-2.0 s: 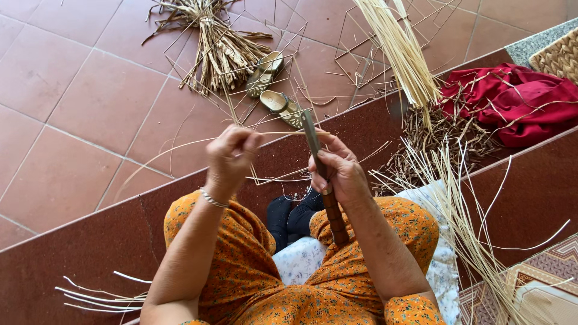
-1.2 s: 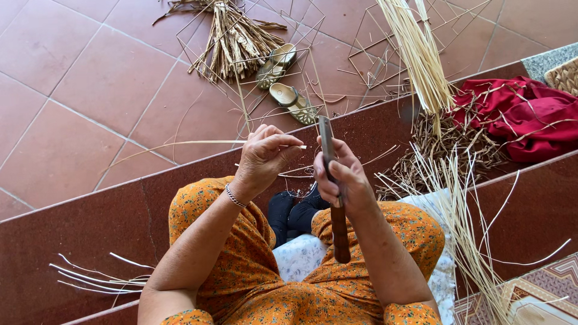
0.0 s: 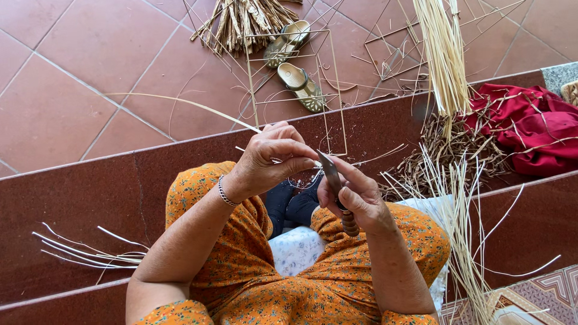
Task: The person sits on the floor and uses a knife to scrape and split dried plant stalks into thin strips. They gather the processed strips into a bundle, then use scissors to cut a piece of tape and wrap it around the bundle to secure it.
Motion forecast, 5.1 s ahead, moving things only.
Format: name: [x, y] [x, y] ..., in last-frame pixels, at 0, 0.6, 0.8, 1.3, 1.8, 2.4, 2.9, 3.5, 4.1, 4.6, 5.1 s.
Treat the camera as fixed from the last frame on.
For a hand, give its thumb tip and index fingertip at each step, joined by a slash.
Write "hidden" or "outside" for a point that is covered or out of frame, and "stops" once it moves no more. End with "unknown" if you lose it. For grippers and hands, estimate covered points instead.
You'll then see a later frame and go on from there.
knife with wooden handle: [338, 191] [338, 193] [338, 193] [338, 194] [337, 193] [349, 195] [340, 194] [348, 194] [359, 208] hidden hidden
long pale plant strip: [221, 113] [231, 114] [228, 112] [230, 114] [236, 117] [239, 138] [245, 143] [241, 154] [263, 160] [267, 235] [276, 239]
left hand: [314, 167]/[314, 157] [313, 174]/[317, 162] [313, 174]/[316, 162] [314, 177]/[315, 165] [319, 180]/[317, 169] [315, 170]/[317, 164] [318, 174]/[318, 168] [316, 170]/[315, 165] [321, 180]/[324, 172] outside outside/[309, 319]
right hand: [347, 191]/[328, 157] [351, 195]/[325, 173] [350, 197]/[327, 173] [348, 198]/[327, 172] [341, 192]/[328, 176] [363, 195]/[326, 164] [352, 189]/[331, 169] [362, 183]/[333, 164] [381, 185]/[340, 173] unknown

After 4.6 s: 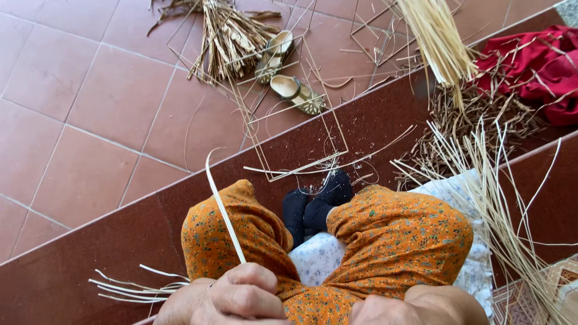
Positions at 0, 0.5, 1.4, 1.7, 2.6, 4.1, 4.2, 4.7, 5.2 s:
knife with wooden handle: hidden hidden [370, 188] [378, 165] [353, 221] [354, 186] [360, 176] [358, 147] [357, 166]
long pale plant strip: [237, 246] [247, 247] [293, 250] [292, 227] [298, 207] [294, 183] [296, 177] [303, 161] [298, 146]
left hand: outside outside/[287, 323] [299, 266]/[299, 254] [289, 232]/[286, 226] [286, 218]/[287, 204] [276, 191]/[273, 185] [271, 186]/[269, 178] [281, 171]/[281, 163] [289, 151]/[290, 146]

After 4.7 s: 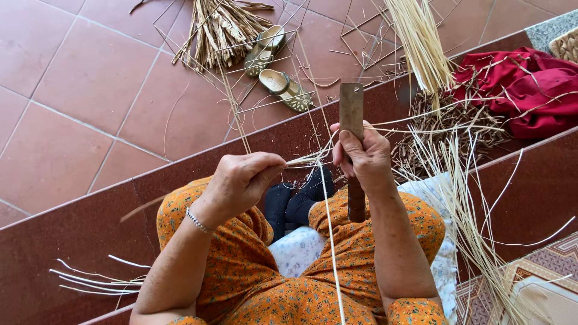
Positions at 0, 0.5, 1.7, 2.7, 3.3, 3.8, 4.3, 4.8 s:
knife with wooden handle: [353, 153] [354, 169] [338, 142] [327, 146] [335, 147] [320, 154] [323, 145] [321, 149]
long pale plant strip: [303, 162] [298, 148] [297, 137] [301, 129] [303, 133] [303, 132] [299, 126] [299, 128]
left hand: [283, 170]/[283, 162] [289, 153]/[290, 149] [286, 138]/[288, 136] [289, 129]/[290, 128] [295, 134]/[298, 133] [293, 131]/[292, 133] [289, 134]/[289, 133] [295, 133]/[292, 128]
right hand: [345, 132]/[336, 128] [349, 150]/[331, 126] [329, 114]/[319, 112] [313, 121]/[305, 121] [322, 114]/[314, 116] [302, 133]/[294, 132] [305, 122]/[300, 124] [300, 122]/[296, 124]

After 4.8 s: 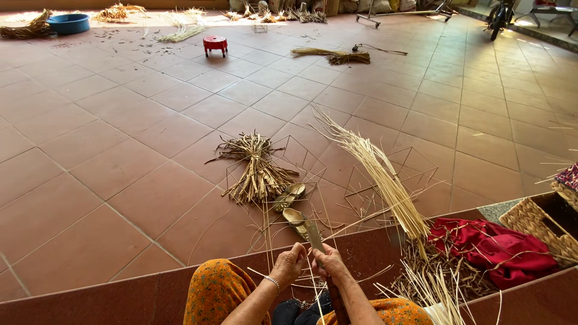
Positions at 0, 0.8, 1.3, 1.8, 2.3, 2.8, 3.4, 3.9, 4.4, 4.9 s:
knife with wooden handle: [326, 269] [341, 261] [319, 254] [319, 258] [322, 257] [334, 264] [363, 229] [361, 253] [372, 241] [373, 234]
long pale plant strip: [309, 251] [300, 245] [318, 224] [308, 236] [311, 225] [317, 223] [323, 231] [326, 236] [321, 227] [301, 213]
left hand: [304, 257]/[303, 252] [277, 243]/[279, 247] [292, 259]/[295, 264] [295, 263]/[296, 261] [288, 261]/[287, 261] [291, 266]/[288, 262] [288, 263]/[287, 260] [287, 264]/[287, 257] [280, 259]/[278, 258] [262, 250]/[266, 248]
right hand: [311, 245]/[307, 247] [330, 231]/[325, 228] [310, 238]/[304, 241] [311, 237]/[304, 237] [309, 258]/[308, 236] [306, 263]/[306, 238] [353, 221]/[357, 210] [335, 234]/[341, 218] [353, 220]/[356, 211] [387, 214]/[369, 208]

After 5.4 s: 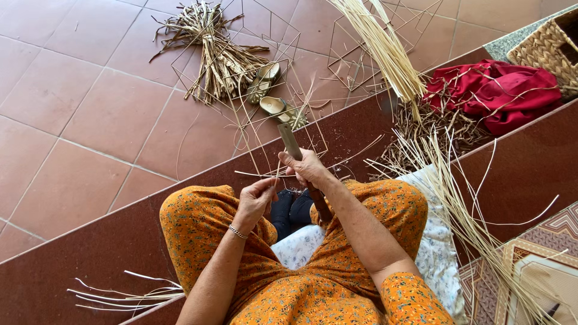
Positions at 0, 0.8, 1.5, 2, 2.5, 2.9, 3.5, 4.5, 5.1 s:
knife with wooden handle: [304, 172] [327, 151] [536, 196] [513, 307] [497, 302] [479, 270] [442, 245] [358, 192] [358, 154]
long pale plant strip: [296, 126] [310, 145] [484, 165] [509, 282] hidden hidden hidden hidden hidden
pale plant strip: [289, 176] [289, 176] [289, 176] [289, 176] [289, 176] [289, 176] [334, 170] [329, 94] [352, 100]
left hand: [274, 187]/[279, 180] [275, 200]/[279, 195] [329, 145]/[333, 144] [405, 180]/[423, 161] [298, 199]/[294, 201] [302, 201]/[304, 189] [316, 193]/[318, 189] [287, 126]/[289, 124] [256, 122]/[260, 113]
right hand: [284, 155]/[285, 163] [317, 133]/[312, 131] [528, 170]/[518, 171] [521, 285]/[519, 287] [511, 277]/[490, 275] [487, 249]/[465, 245] [448, 224]/[428, 220] [363, 167]/[340, 161] [356, 124]/[347, 110]

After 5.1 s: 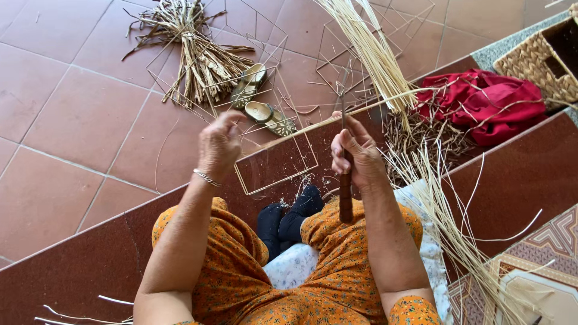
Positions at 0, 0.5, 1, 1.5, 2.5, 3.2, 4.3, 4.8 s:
knife with wooden handle: [345, 162] [325, 173] [335, 179] [375, 150] [321, 197] [320, 197] [327, 198] [326, 199]
pale plant strip: [343, 115] [367, 98] [353, 93] [375, 107] [139, 133] [192, 161] [168, 142] [177, 142]
left hand: [239, 125]/[243, 116] [292, 155]/[294, 148] [289, 154]/[293, 153] [284, 168]/[290, 169] [252, 138]/[253, 139] [289, 156]/[286, 150] [293, 175]/[294, 169] [294, 179]/[294, 174]
right hand: [344, 132]/[334, 117] [319, 155]/[309, 135] [338, 147]/[328, 125] [390, 127]/[383, 103] [314, 171]/[301, 146] [320, 165]/[296, 154] [328, 183]/[304, 174] [325, 185]/[307, 183]

